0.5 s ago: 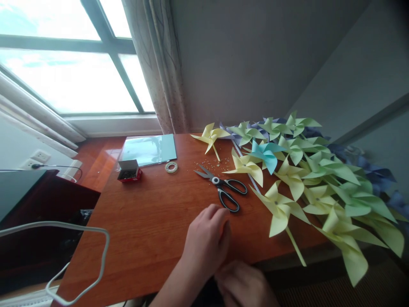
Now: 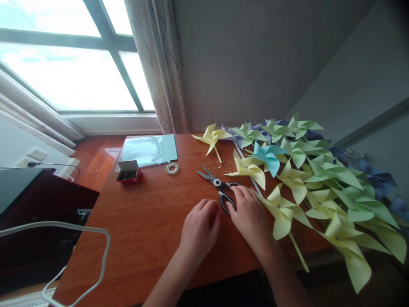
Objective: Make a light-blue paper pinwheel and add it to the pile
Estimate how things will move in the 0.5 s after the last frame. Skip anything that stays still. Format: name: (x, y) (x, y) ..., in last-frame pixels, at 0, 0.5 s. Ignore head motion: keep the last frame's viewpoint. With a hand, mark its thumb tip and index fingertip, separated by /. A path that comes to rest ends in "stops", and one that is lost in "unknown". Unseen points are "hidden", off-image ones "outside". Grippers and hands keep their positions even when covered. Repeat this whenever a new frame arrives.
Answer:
left hand: (217, 212)/(222, 209) (216, 206)/(214, 196)
right hand: (231, 201)/(230, 190) (222, 205)/(222, 198)

